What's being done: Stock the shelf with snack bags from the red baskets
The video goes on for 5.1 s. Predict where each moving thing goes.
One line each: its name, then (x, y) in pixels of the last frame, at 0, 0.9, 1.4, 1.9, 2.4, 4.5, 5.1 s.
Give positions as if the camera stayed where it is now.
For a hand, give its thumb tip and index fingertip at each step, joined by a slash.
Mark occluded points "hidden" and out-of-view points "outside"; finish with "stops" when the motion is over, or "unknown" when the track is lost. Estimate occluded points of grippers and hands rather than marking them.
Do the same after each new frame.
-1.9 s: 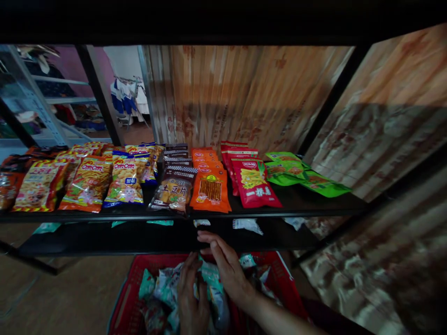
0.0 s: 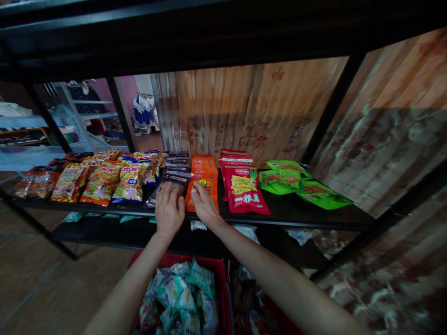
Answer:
left hand: (181, 198)/(178, 189) (160, 189)/(157, 185) (157, 188)/(157, 185) (156, 187)/(156, 185) (160, 188)/(157, 184) (165, 197)/(157, 187) (166, 200)/(158, 190)
right hand: (193, 189)/(192, 182) (177, 180)/(180, 177) (174, 180)/(179, 177) (174, 181)/(178, 178) (177, 181)/(181, 178) (180, 197)/(174, 191) (184, 200)/(177, 193)

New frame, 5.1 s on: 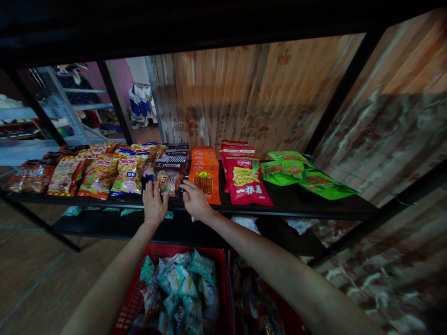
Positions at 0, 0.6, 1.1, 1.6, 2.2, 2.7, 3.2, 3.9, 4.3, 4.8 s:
left hand: (165, 193)/(157, 182) (116, 180)/(113, 175) (120, 181)/(120, 176) (119, 179)/(120, 174) (114, 178)/(116, 174) (127, 178)/(127, 169) (146, 174)/(143, 164) (199, 209)/(205, 199) (203, 193)/(198, 184) (203, 196)/(197, 186)
right hand: (185, 192)/(177, 186) (134, 179)/(130, 180) (132, 176)/(126, 182) (134, 171)/(128, 180) unknown

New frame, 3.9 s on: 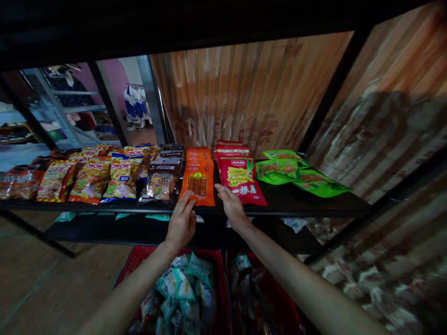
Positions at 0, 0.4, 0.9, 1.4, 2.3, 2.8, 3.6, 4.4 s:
left hand: (192, 212)/(198, 201) (196, 195)/(191, 186) (197, 197)/(191, 188) (200, 199)/(197, 188) (226, 161)/(221, 161) unknown
right hand: (221, 186)/(214, 184) (212, 184)/(204, 185) unknown

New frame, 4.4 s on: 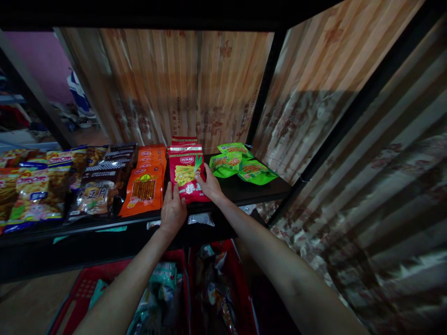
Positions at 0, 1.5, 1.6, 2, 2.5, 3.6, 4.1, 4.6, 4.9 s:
left hand: (183, 198)/(177, 184) (217, 312)/(218, 285) (217, 312)/(218, 285) outside/(230, 314) (225, 316)/(230, 295) (238, 231)/(243, 221) (239, 175)/(231, 162) (237, 175)/(233, 168) (232, 173)/(231, 168)
right hand: (196, 176)/(204, 163) (244, 268)/(236, 263) (246, 270)/(238, 266) (250, 276)/(242, 272) (244, 280)/(237, 278) (272, 265)/(261, 258) (278, 182)/(270, 176) (259, 165)/(255, 164) (256, 166)/(251, 167)

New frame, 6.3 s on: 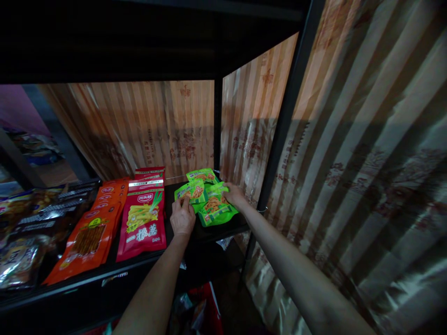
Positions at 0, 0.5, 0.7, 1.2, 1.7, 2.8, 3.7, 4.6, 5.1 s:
green snack pouch: (216, 203) (217, 187) (217, 187) (218, 186) (215, 184) (215, 187) (214, 193) stops
green snack pouch: (203, 177) (203, 177) (203, 177) (203, 177) (203, 177) (203, 177) (203, 177) (197, 169) (197, 172)
right hand: (223, 193)/(222, 185) (230, 181)/(227, 174) (230, 182)/(228, 175) (232, 179)/(230, 175) (228, 178)/(227, 172) (225, 176)/(224, 178) (212, 183)/(212, 182) (210, 182)/(208, 178) (211, 181)/(209, 177)

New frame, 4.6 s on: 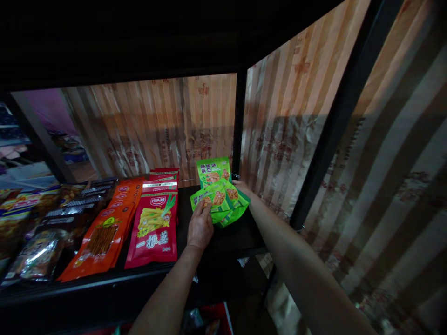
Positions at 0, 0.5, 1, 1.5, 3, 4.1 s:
green snack pouch: (212, 200) (210, 200) (208, 200) (203, 199) (209, 216) (218, 233)
green snack pouch: (234, 201) (233, 201) (232, 199) (231, 189) (235, 186) hidden
left hand: (207, 215)/(211, 203) (207, 214)/(211, 203) (209, 211)/(207, 203) (203, 209)/(201, 206) (210, 227)/(212, 220) (214, 256)/(217, 241)
right hand: (227, 188)/(226, 184) (229, 187)/(227, 182) (228, 184)/(230, 191) (241, 185)/(239, 185) (249, 190)/(245, 186) unknown

